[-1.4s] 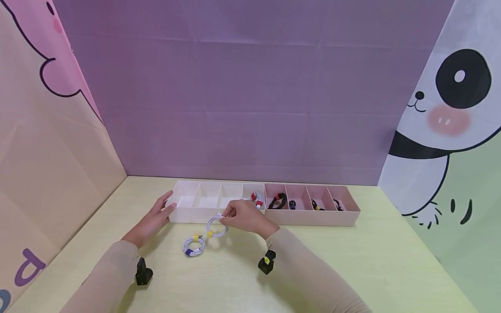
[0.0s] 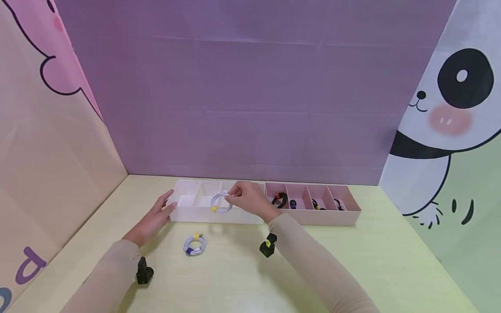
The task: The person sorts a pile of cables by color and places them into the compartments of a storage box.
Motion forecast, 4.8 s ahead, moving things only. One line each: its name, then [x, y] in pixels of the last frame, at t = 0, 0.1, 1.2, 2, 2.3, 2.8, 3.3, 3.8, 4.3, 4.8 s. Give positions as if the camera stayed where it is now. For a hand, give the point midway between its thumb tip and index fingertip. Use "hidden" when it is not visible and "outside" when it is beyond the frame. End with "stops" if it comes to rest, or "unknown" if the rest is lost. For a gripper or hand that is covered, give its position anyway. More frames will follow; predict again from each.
coiled white cable with yellow tie: [222, 203] [223, 201] [229, 195] [231, 206] stops
right hand: [222, 197] [223, 196] [229, 191] [229, 191] [228, 191] [224, 194] [218, 199] [214, 204] [206, 212] [200, 222]

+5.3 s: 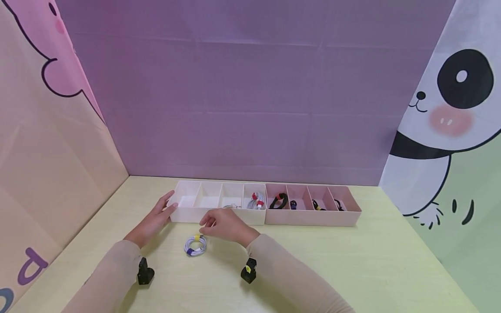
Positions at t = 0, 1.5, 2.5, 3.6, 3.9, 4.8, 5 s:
coiled white cable with blue and yellow ties: [196, 246] [195, 247] [194, 247] [191, 234] [192, 230] [196, 214] [198, 208]
right hand: [196, 227] [192, 239] [194, 237] [195, 227] [195, 224] [199, 209] [201, 204]

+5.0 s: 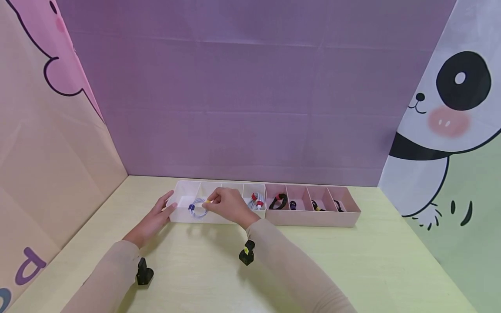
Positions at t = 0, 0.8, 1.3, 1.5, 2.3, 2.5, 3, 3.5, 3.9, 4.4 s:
coiled white cable with blue and yellow ties: [198, 208] [202, 200] [205, 197] [206, 197] [209, 205] stops
right hand: [201, 204] [205, 196] [207, 194] [207, 194] [206, 193] [207, 193] [212, 194] [216, 195] [222, 197] [230, 201]

